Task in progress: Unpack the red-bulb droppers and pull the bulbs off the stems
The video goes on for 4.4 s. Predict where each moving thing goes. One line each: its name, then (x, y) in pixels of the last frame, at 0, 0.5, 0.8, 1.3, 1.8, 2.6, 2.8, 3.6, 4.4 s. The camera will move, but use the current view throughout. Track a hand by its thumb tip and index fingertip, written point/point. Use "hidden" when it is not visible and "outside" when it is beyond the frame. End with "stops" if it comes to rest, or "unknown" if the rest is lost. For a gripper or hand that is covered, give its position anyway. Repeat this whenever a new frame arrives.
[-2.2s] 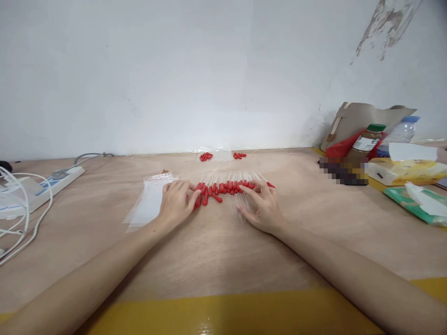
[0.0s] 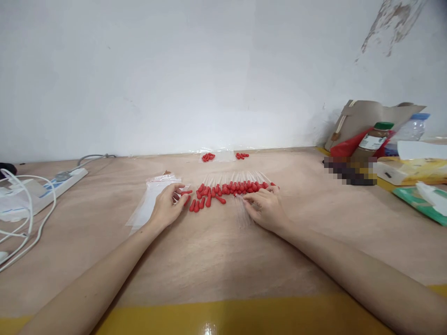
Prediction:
red dropper bulb: (221, 199) (221, 199) (222, 199) (183, 191) (185, 193) (188, 189) (184, 184) (219, 214) (195, 192)
clear dropper stem: hidden hidden hidden hidden hidden hidden (193, 168) (233, 213) (237, 198)
left hand: (188, 194)/(186, 188) (208, 202)/(208, 197) (225, 201)/(226, 199) (183, 192)/(189, 191) (187, 196)/(188, 194) (189, 187)/(188, 193) (185, 188)/(184, 190) (221, 218)/(222, 213) (192, 197)/(198, 192)
right hand: (247, 199)/(244, 201) (235, 215)/(238, 207) (232, 231)/(234, 207) (232, 237)/(232, 205) (235, 236)/(231, 209) (238, 233)/(235, 212) (239, 221)/(236, 202) (236, 212)/(234, 213) (246, 201)/(244, 202)

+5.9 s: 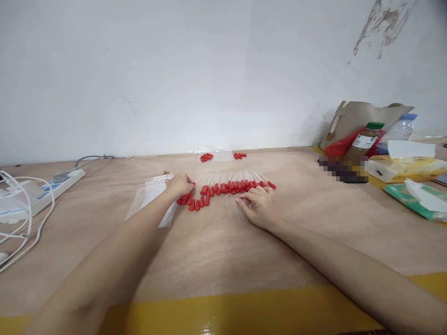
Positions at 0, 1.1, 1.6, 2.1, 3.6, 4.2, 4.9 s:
red dropper bulb: (191, 185) (219, 214) (217, 217) (180, 184) hidden hidden hidden
clear dropper stem: (200, 177) (231, 214) (229, 216) (235, 195) hidden hidden hidden
red dropper bulb: hidden hidden (204, 191) (204, 191) (204, 191) (204, 190) (217, 209)
clear dropper stem: hidden hidden hidden hidden (209, 180) (207, 180) (230, 208)
left hand: (194, 185)/(191, 184) (221, 215)/(220, 216) (215, 214)/(217, 217) (178, 187)/(181, 180) (195, 195)/(188, 199) (205, 188)/(200, 191) (212, 212)/(210, 210)
right hand: (238, 199)/(239, 202) (233, 212)/(231, 214) (236, 212)/(235, 215) (241, 199)/(238, 199) (227, 223)/(230, 204) (228, 222)/(231, 204) (231, 209)/(228, 205)

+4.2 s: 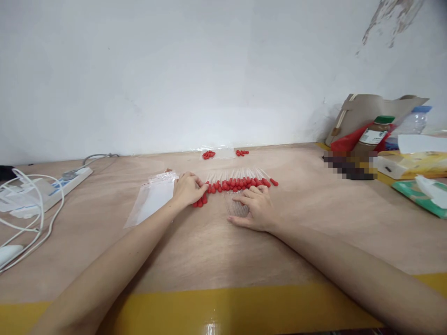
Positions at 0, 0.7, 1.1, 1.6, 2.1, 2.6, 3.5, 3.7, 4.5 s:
red dropper bulb: (206, 187) (218, 205) (219, 212) (220, 216) (185, 182) hidden hidden hidden hidden
clear dropper stem: (209, 177) (232, 204) (231, 212) (230, 215) (234, 194) hidden hidden hidden hidden
red dropper bulb: hidden hidden hidden hidden hidden (219, 188) (218, 188) (219, 187) (210, 204)
clear dropper stem: hidden hidden hidden hidden hidden hidden hidden (222, 176) (225, 200)
left hand: (207, 185)/(202, 188) (214, 209)/(212, 207) (222, 214)/(220, 213) (217, 215)/(216, 218) (185, 188)/(189, 181) (193, 194)/(194, 191) (219, 182)/(214, 183) (221, 184)/(215, 187) (207, 209)/(208, 209)
right hand: (229, 219)/(233, 201) (232, 206)/(229, 202) (231, 210)/(230, 211) (235, 213)/(234, 216) (239, 197)/(235, 197) (227, 213)/(228, 207) (223, 226)/(217, 218) (222, 225)/(218, 215) (229, 210)/(229, 192)

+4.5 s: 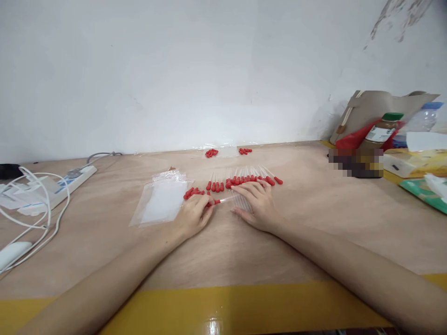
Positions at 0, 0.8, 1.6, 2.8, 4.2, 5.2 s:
red dropper bulb: (215, 202) (222, 213) (217, 212) (189, 193) hidden hidden
clear dropper stem: (229, 198) (233, 213) (232, 212) (230, 206) hidden hidden
red dropper bulb: (209, 186) (209, 186) (209, 186) (209, 186) (205, 183) (221, 211)
clear dropper stem: (212, 176) (212, 176) (212, 176) (212, 176) (207, 173) (233, 211)
left hand: (212, 207)/(212, 207) (222, 214)/(221, 214) (216, 213)/(219, 214) (198, 192)/(198, 193) (207, 178)/(203, 183) (221, 212)/(222, 209)
right hand: (233, 208)/(233, 190) (235, 211)/(233, 213) (241, 210)/(239, 212) (219, 220)/(230, 207) (246, 196)/(244, 197) (235, 209)/(233, 211)

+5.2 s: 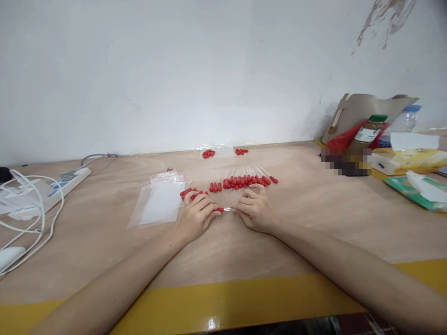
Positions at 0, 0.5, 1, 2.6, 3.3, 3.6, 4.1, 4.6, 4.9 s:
red dropper bulb: (219, 210) (219, 214) (190, 183) hidden hidden hidden hidden hidden hidden
clear dropper stem: (230, 209) (230, 212) (236, 196) hidden hidden hidden hidden hidden hidden
red dropper bulb: (211, 187) (211, 187) (211, 187) (205, 178) (221, 208) (222, 207) (223, 213) (196, 192) (176, 181)
clear dropper stem: (212, 176) (212, 176) (212, 176) (207, 167) (233, 209) (233, 208) (232, 213) (235, 204) (232, 194)
left hand: (219, 211)/(220, 209) (217, 213)/(218, 216) (185, 188)/(190, 183) (208, 180)/(204, 186) (215, 209)/(216, 212) (219, 209)/(222, 202) (220, 213)/(221, 215) (194, 194)/(199, 190) (174, 184)/(175, 177)
right hand: (233, 208)/(231, 210) (237, 211)/(235, 214) (242, 197)/(238, 196) (254, 190)/(251, 188) (235, 209)/(229, 203) (234, 209)/(230, 207) (236, 211)/(235, 214) (243, 204)/(240, 203) (238, 199)/(232, 196)

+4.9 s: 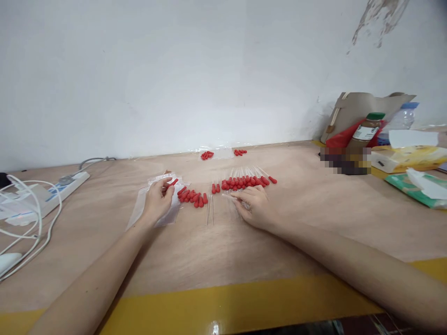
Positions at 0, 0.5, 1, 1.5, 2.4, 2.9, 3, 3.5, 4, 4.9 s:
red dropper bulb: (173, 183) (179, 191) hidden hidden hidden hidden hidden hidden hidden hidden
clear dropper stem: (230, 195) (212, 208) (212, 210) (215, 209) (215, 209) (215, 209) (215, 209) (215, 209) (215, 209) hidden
red dropper bulb: (214, 189) (214, 189) (214, 189) (210, 187) (221, 211) (220, 215) (217, 215) (177, 178) (182, 193) hidden
clear dropper stem: (214, 178) (214, 178) (214, 178) (211, 177) (231, 210) (231, 215) (229, 215) (229, 198) (217, 208) hidden
left hand: (172, 186)/(173, 180) (181, 187)/(181, 187) (200, 191)/(197, 189) (210, 184)/(208, 193) (221, 213)/(224, 204) (216, 214)/(219, 217) (211, 212)/(215, 216) (175, 183)/(178, 174) (189, 191)/(188, 190) (221, 190)/(213, 195)
right hand: (236, 200)/(230, 198) (212, 209)/(219, 211) (206, 217)/(213, 203) (247, 197)/(246, 196) (232, 209)/(229, 208) (233, 213)/(233, 216) (239, 210)/(238, 214) (237, 200)/(231, 198) (219, 207)/(221, 208) (250, 187)/(253, 193)

